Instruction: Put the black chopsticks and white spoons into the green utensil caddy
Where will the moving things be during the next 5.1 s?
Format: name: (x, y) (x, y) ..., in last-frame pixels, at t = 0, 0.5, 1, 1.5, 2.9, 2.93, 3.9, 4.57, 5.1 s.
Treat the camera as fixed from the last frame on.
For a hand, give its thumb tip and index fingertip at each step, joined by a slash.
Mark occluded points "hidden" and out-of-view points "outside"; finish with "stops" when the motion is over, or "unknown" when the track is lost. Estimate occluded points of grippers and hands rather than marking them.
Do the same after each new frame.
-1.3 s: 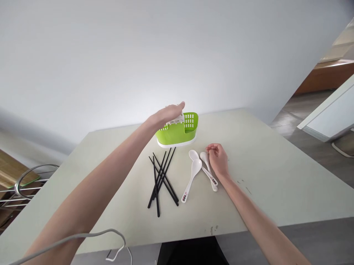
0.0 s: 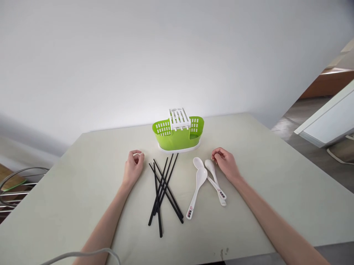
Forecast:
pair of black chopsticks: (167, 191) (167, 191) (166, 191) (167, 191) (149, 181) (148, 181) (161, 185) (163, 188) (165, 187)
left hand: (144, 154)/(142, 155) (152, 160)/(149, 159) (159, 166)/(153, 161) (155, 166)/(152, 161) (140, 156)/(138, 150) (140, 156)/(137, 150) (143, 157)/(147, 153) (145, 158)/(148, 155) (148, 158)/(153, 157)
right hand: (215, 156)/(213, 157) (216, 157)/(214, 157) (217, 157)/(214, 157) (216, 157)/(214, 157) (146, 194)/(147, 183) (146, 192)/(146, 186) (160, 199)/(154, 196) (166, 202)/(160, 200) (167, 203)/(162, 202)

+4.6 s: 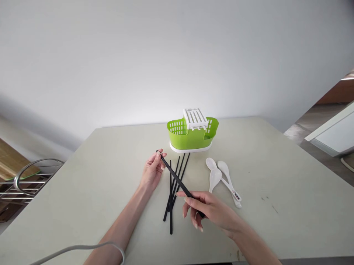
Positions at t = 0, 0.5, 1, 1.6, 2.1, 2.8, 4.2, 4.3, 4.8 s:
pair of black chopsticks: (180, 183) (182, 183) (182, 178) (196, 169) (158, 112) (171, 117) (174, 119) stops
pair of black chopsticks: (171, 192) (171, 192) (171, 192) (171, 192) (171, 192) (171, 192) (171, 192) (173, 190) (163, 187)
left hand: (160, 154)/(162, 151) (164, 154)/(167, 154) (165, 153)/(166, 161) (177, 146)/(174, 161) (139, 96)/(141, 106) (167, 107)/(166, 114) (175, 171)/(167, 172) (175, 176)/(168, 179) (159, 183)/(158, 192)
right hand: (184, 197)/(175, 196) (186, 198)/(177, 197) (196, 200)/(184, 200) (218, 194)/(200, 194) (256, 178)/(240, 172) (260, 180)/(252, 180) (250, 185)/(245, 185) stops

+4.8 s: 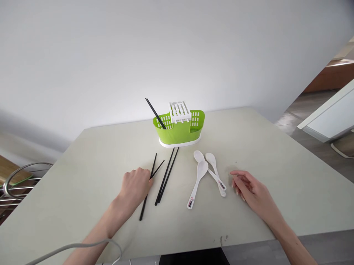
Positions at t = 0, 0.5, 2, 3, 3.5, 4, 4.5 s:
pair of black chopsticks: (148, 184) (140, 177) (166, 193) (164, 190) (130, 142) (136, 104) (147, 111)
left hand: (146, 181)/(145, 189) (143, 177)/(141, 179) (152, 174)/(158, 176) (144, 168)/(147, 174) (105, 123)/(106, 128) (118, 87)/(118, 94) (139, 96)/(137, 100)
right hand: (233, 176)/(231, 176) (236, 176)/(232, 176) (188, 220)/(175, 219) (200, 219)/(185, 223) (243, 192)/(232, 192) (252, 183)/(242, 180) (249, 182)/(240, 180)

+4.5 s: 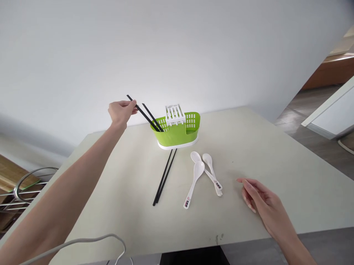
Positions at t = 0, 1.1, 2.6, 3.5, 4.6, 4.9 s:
pair of black chopsticks: (145, 116) (151, 120) stops
pair of black chopsticks: (165, 176) (165, 176) (161, 154) (173, 178) (167, 177) (135, 142)
left hand: (136, 102)/(134, 105) (147, 113)/(145, 118) (162, 148)/(163, 148) (167, 170)/(170, 170) (150, 161)/(152, 162) (117, 129)/(118, 132)
right hand: (245, 182)/(237, 180) (245, 184)/(236, 180) (237, 186)/(231, 184) unknown

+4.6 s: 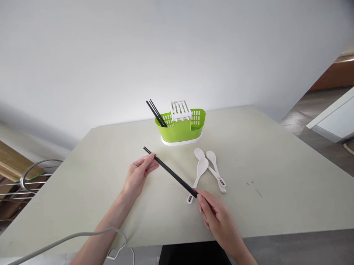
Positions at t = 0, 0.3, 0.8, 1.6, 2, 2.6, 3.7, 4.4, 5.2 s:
pair of black chopsticks: (170, 172) (139, 136) (139, 106) (153, 116) (154, 115) (151, 114) stops
white spoon: (198, 179) (198, 179) (198, 179) (198, 179) (198, 179) (198, 179) (200, 180) (190, 180) (162, 107)
left hand: (154, 155)/(156, 156) (123, 121)/(123, 124) (126, 92)/(125, 97) (152, 110)/(148, 112) (155, 110)/(151, 113) (147, 128)/(150, 136) (150, 139)/(152, 148) stops
right hand: (201, 197)/(191, 192) (199, 199)/(190, 196) (197, 201)/(188, 199) (197, 202)/(187, 199) (196, 202)/(187, 200) (196, 202)/(187, 202) (209, 162)/(205, 159) (200, 158)/(196, 162) (168, 87)/(162, 90)

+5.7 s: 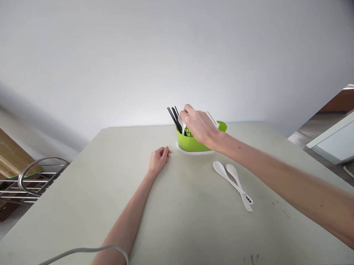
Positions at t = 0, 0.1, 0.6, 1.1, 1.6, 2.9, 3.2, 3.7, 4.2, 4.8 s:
white spoon: (232, 183) (232, 183) (232, 183) (232, 183) (232, 183) (231, 182) (233, 188) (198, 133) (188, 125) (181, 128)
right hand: (196, 121)/(184, 121) (193, 123)/(182, 124) (178, 128)/(176, 129) (179, 132)/(175, 128) (185, 136)/(179, 133) (216, 168)/(217, 169) (211, 170)/(219, 173) (195, 114)/(201, 117) (184, 114)/(185, 116) (181, 123)/(181, 125)

